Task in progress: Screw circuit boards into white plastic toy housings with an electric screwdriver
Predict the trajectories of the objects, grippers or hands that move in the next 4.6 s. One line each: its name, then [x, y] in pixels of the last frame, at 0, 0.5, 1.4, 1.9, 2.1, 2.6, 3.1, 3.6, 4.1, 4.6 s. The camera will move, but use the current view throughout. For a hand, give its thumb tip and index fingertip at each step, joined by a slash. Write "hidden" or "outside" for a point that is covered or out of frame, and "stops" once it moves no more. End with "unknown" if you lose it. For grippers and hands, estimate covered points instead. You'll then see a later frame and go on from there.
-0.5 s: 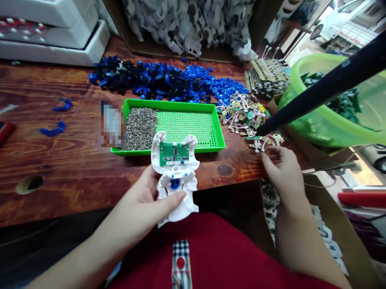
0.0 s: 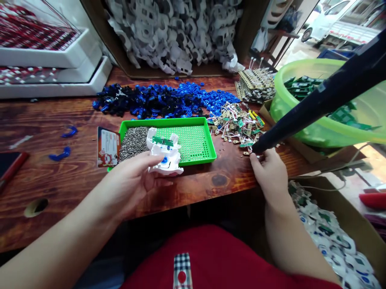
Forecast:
small green circuit board with white wire: hidden hidden [262, 161] [211, 189] [207, 192] [218, 168] [220, 167] [230, 160] [203, 182] [189, 203]
small black and blue plastic piece: hidden hidden hidden hidden hidden hidden hidden [196, 128] [188, 199] [178, 204]
right hand: [252, 155]/[254, 154] [258, 158]/[261, 153] [268, 167]/[274, 161] [221, 196]/[220, 186] [215, 195]/[212, 189] [221, 173]/[219, 170] [226, 172]/[225, 168] [231, 168]/[234, 161] [209, 196]/[204, 181] [202, 212]/[191, 200]

